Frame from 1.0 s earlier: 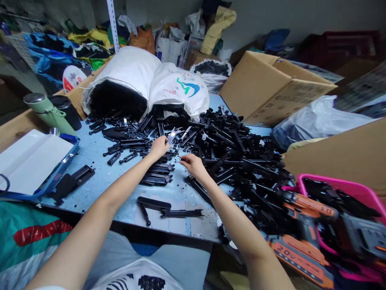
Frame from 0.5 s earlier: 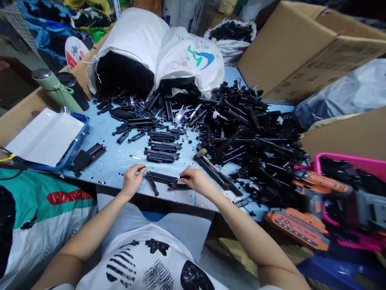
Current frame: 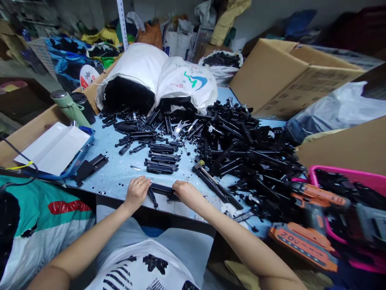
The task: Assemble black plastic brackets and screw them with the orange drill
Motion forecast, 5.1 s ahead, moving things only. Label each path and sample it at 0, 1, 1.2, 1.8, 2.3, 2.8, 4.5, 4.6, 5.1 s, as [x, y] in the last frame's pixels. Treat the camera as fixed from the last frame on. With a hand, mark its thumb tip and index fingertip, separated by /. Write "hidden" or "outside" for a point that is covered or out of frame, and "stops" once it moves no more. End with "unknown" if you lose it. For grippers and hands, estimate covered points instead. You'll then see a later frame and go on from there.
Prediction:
L-shaped black plastic bracket: [159, 190] [167, 192] [166, 191] [165, 192] [167, 193] [171, 190] [177, 244] [172, 222] hidden
long black plastic bar: [175, 197] [182, 199] [182, 196] [183, 197] [190, 199] [191, 195] [192, 238] [182, 215] hidden
left hand: [149, 185]/[152, 182] [166, 200]/[169, 187] [168, 190]/[161, 187] [168, 182]/[161, 186] [168, 182]/[160, 186] [172, 184]/[162, 185] [166, 255]/[184, 222] [171, 230]/[178, 206] [143, 151]/[143, 147]
right hand: [177, 192]/[176, 194] [180, 201]/[183, 191] [178, 201]/[188, 197] [178, 206]/[188, 199] [172, 200]/[174, 188] [185, 199]/[198, 195] [151, 218]/[153, 208] [162, 190]/[159, 183] [179, 128]/[174, 129]

